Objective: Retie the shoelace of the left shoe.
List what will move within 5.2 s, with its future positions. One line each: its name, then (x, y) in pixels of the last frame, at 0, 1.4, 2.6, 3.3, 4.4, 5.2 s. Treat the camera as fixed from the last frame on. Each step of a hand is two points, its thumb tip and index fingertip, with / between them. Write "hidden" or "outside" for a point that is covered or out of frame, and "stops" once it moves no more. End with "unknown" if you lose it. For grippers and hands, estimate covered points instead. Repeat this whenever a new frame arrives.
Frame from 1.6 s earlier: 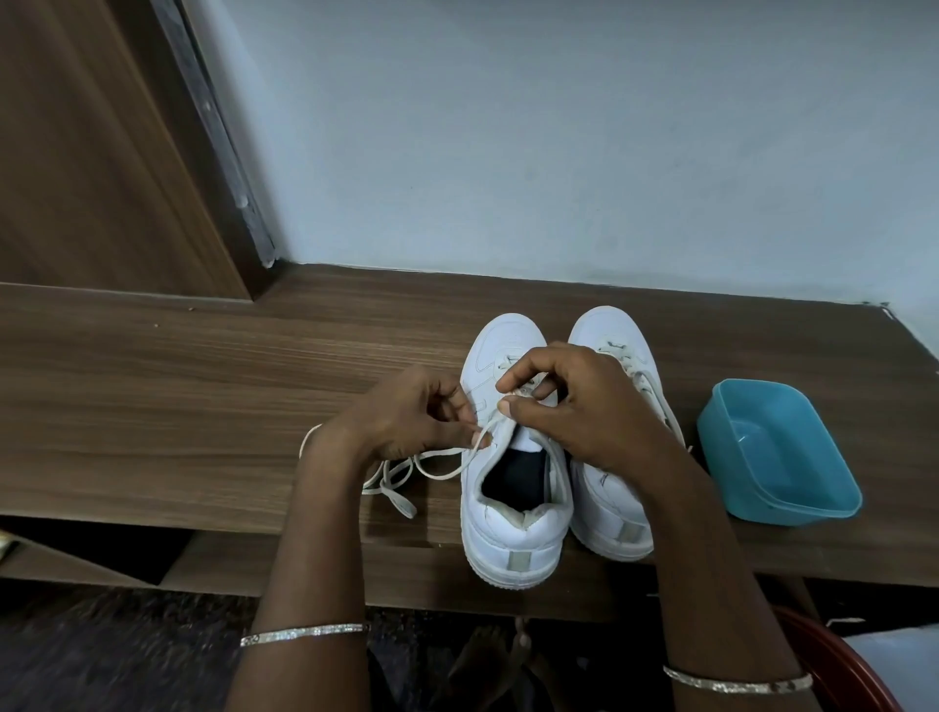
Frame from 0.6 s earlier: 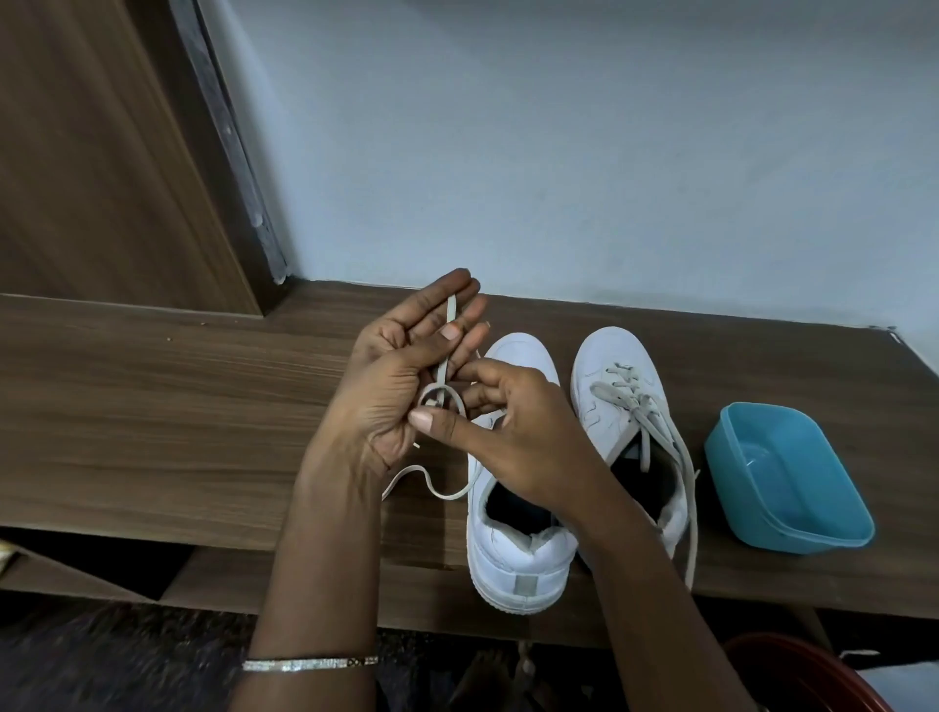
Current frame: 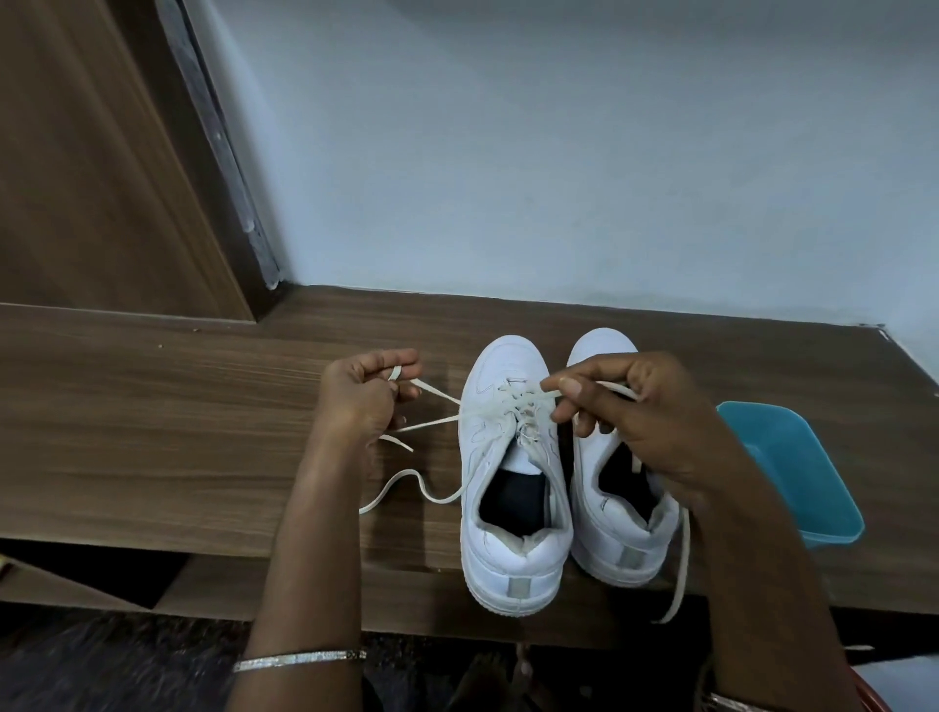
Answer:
white shoelace: (506, 404) (524, 418) stops
left hand: (387, 389)/(416, 358) (518, 417)/(516, 417) (533, 423)/(531, 426) (542, 454)/(523, 417) (513, 488)/(512, 394) (517, 481)/(496, 420)
right hand: (566, 379)/(547, 385) (535, 447)/(548, 444) (550, 450)/(548, 436) (559, 427)/(554, 433) (557, 436)/(564, 445) (543, 415)/(553, 370)

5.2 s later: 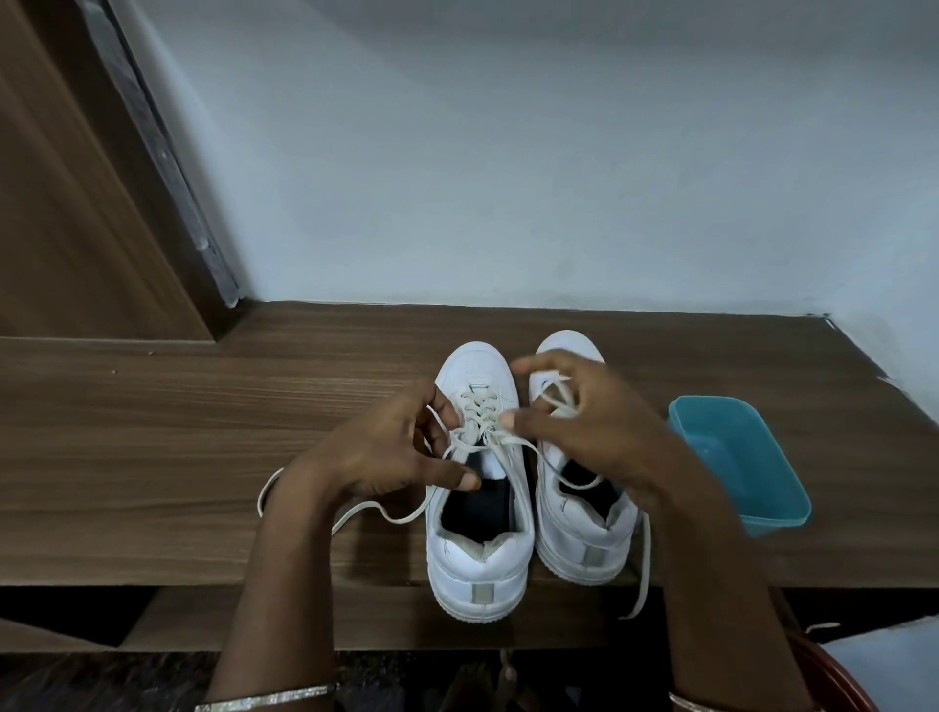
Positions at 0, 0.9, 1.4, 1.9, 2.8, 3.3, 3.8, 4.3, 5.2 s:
white shoelace: (487, 430) (490, 433) (483, 431) (480, 431) (494, 410) (457, 419) (463, 427) (482, 426) (483, 429)
left hand: (478, 489)/(457, 428) (468, 433)/(455, 445) (457, 430)/(444, 452) (443, 430)/(426, 459) (504, 395)/(506, 417) (448, 325)/(478, 375) (479, 376)/(434, 404) (474, 391)/(435, 394) (507, 400)/(517, 358)
right hand: (501, 421)/(509, 375) (533, 446)/(529, 431) (522, 432)/(528, 447) (531, 436)/(537, 450) (518, 347)/(494, 396) (453, 426)/(456, 410) (488, 363)/(474, 361) (519, 361)/(496, 374) (504, 376)/(500, 395)

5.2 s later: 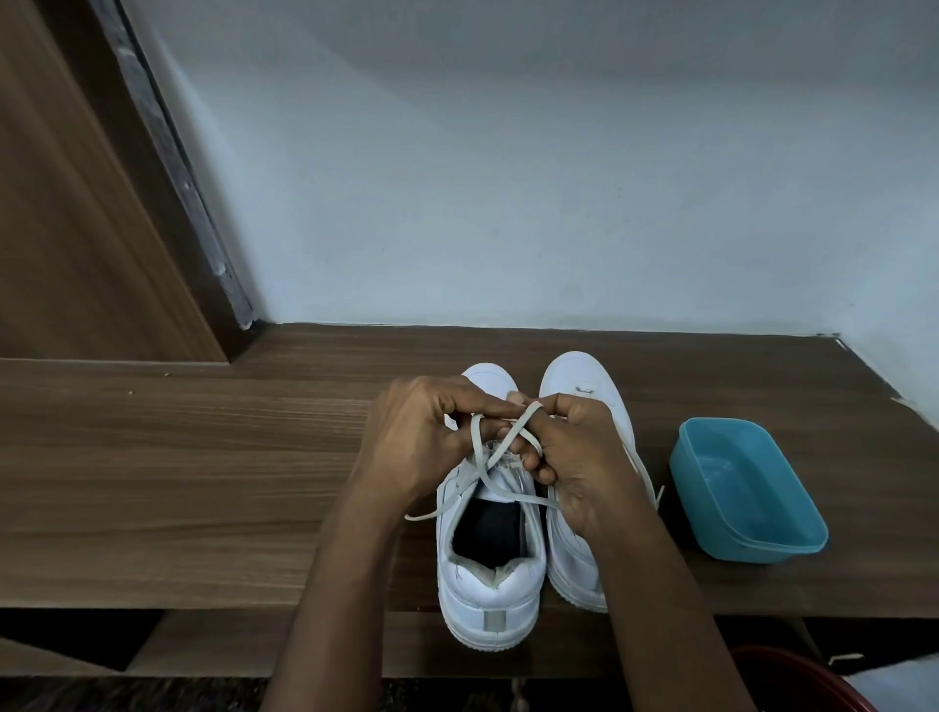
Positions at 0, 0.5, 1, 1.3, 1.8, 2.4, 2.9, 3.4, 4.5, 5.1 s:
left hand: (517, 423)/(527, 381) (503, 426)/(504, 415) (459, 412)/(465, 433) (465, 401)/(474, 422) (477, 400)/(483, 412) (334, 387)/(366, 385) (373, 425)/(387, 386) (482, 468)/(492, 445) (479, 440)/(486, 440) (458, 450)/(450, 460)
right hand: (514, 399)/(509, 417) (569, 348)/(512, 408) (613, 373)/(622, 358) (537, 383)/(543, 380) (494, 414)/(504, 420) (580, 358)/(608, 399) (573, 397)/(598, 418) (572, 386)/(599, 426) (549, 410)/(562, 393) (530, 465)/(546, 469)

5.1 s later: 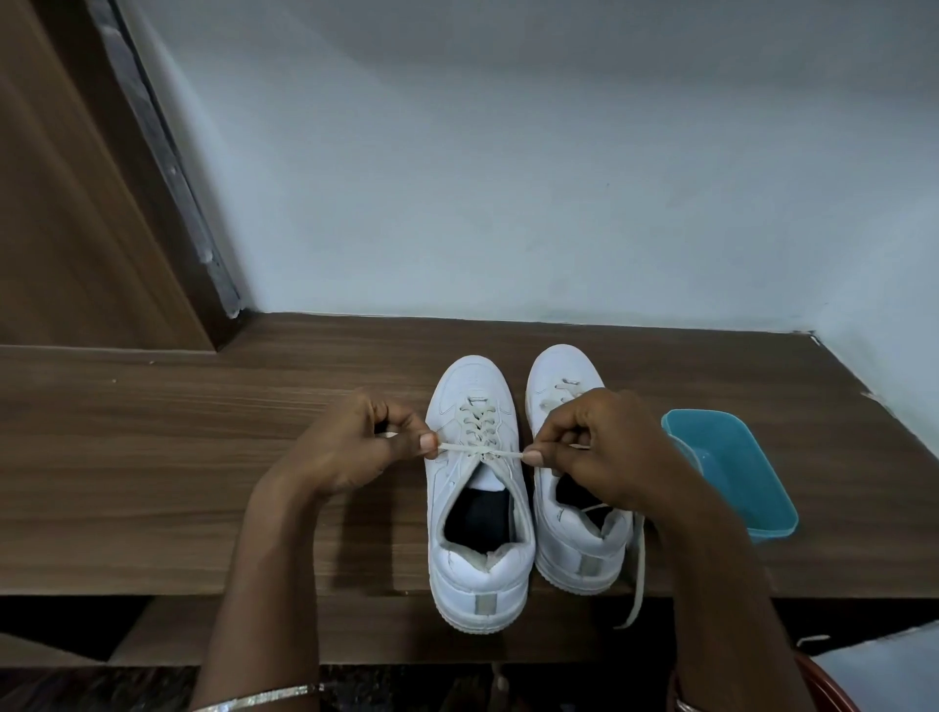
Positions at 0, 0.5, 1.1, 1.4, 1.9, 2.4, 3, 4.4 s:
white shoelace: (480, 448) (481, 450) (485, 437) (485, 430) (490, 424) (484, 423) (481, 427) (482, 439)
left hand: (447, 438)/(440, 448) (439, 436)/(441, 460) (462, 388)/(481, 411) (470, 384)/(487, 402) (488, 414)/(495, 412) (482, 414)/(486, 396) (486, 418)/(479, 414) (478, 420)/(470, 450)
right hand: (517, 453)/(533, 457) (524, 447)/(543, 463) (519, 370)/(502, 395) (508, 388)/(487, 390) (495, 412)/(482, 390) (484, 409)/(487, 406) (489, 404)/(474, 410) (473, 455)/(488, 454)

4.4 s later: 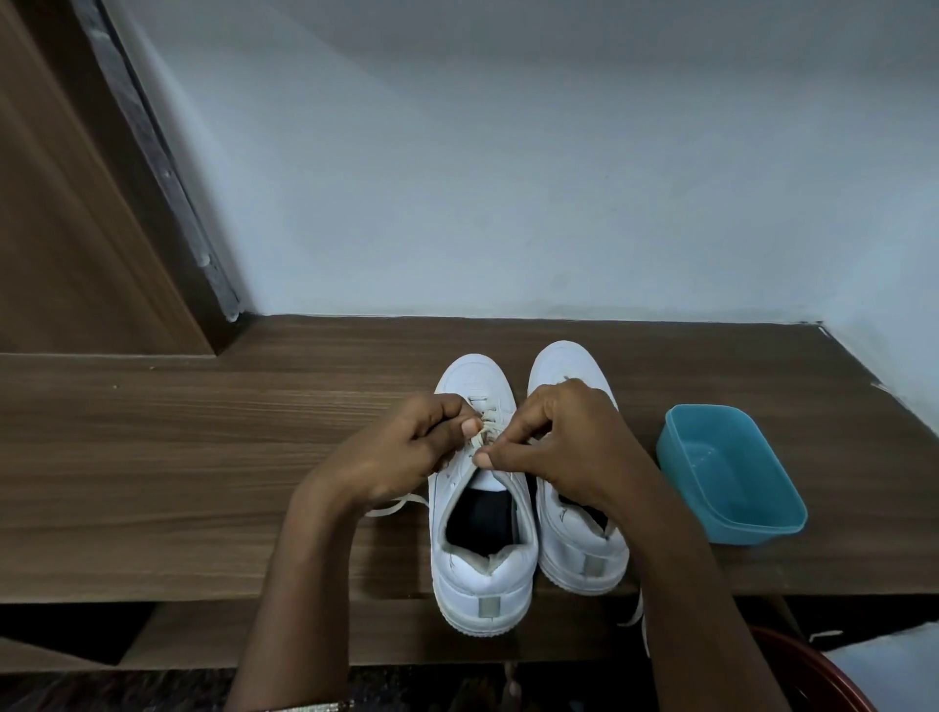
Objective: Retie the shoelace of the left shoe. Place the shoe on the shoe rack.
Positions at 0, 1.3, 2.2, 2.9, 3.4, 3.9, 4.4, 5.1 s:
white sneaker: (483, 495) (483, 495) (483, 495) (483, 495) (483, 495) (472, 491) (474, 466) (468, 495)
white sneaker: (578, 499) (578, 499) (578, 499) (578, 499) (578, 499) (578, 499) (599, 471) (602, 554)
white shoelace: (481, 439) (480, 448) (478, 447) (461, 442) (464, 459) (473, 453) (478, 438) (470, 479)
left hand: (478, 420)/(469, 451) (433, 421)/(436, 409) (427, 419)/(429, 413) (452, 450)/(463, 414) (351, 664)/(365, 644) (450, 566)/(457, 534) (512, 594)/(498, 533) (522, 629)/(512, 575)
right hand: (473, 456)/(488, 455) (538, 458)/(543, 475) (532, 466)/(537, 475) (492, 444)/(481, 424) (557, 694)/(518, 594) (534, 561)/(526, 510) (572, 552)/(576, 486) (596, 613)/(585, 576)

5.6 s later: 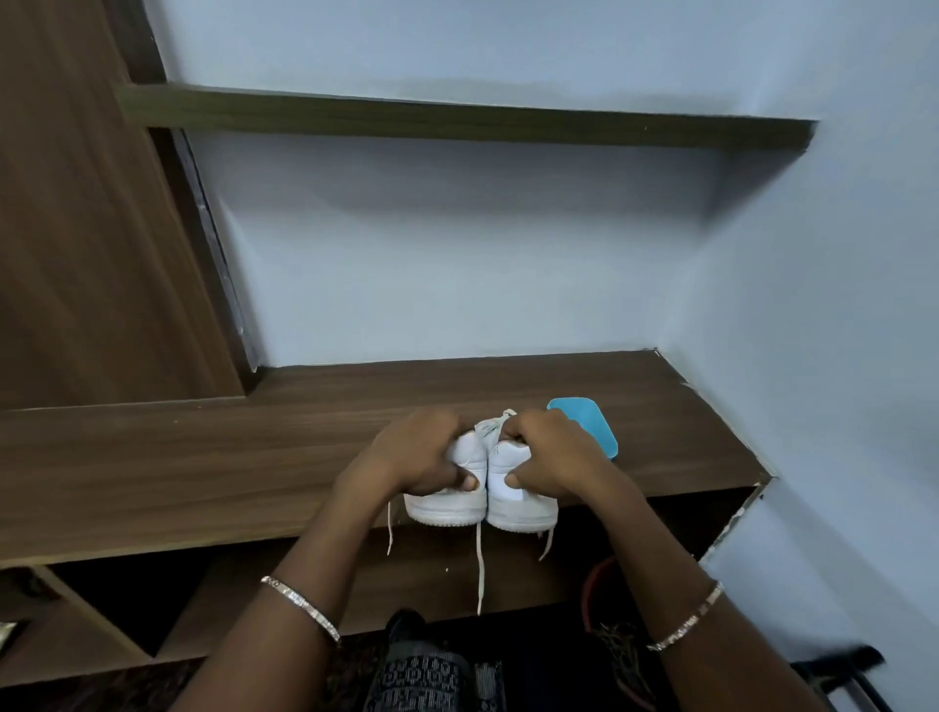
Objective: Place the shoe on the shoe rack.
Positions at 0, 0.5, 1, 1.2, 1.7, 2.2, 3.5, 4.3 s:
white sneaker: (449, 482) (472, 337) (556, 210) (630, 213) (885, 418) outside (898, 691) (844, 611)
white sneaker: (516, 477) (521, 317) (634, 165) (726, 158) outside outside outside outside
white shoelace: (478, 551) (492, 370) (570, 160) (651, 164) outside outside (921, 679) (875, 606)
left hand: (474, 482)/(470, 453) (492, 325)/(490, 307) (592, 223)/(589, 211) (672, 229)/(663, 221) (920, 482)/(925, 465) outside (803, 694)/(770, 700) (550, 420)/(538, 432)
right hand: (514, 473)/(503, 442) (516, 336)/(508, 316) (619, 243)/(618, 229) (709, 257)/(717, 227) outside outside outside (617, 440)/(625, 459)

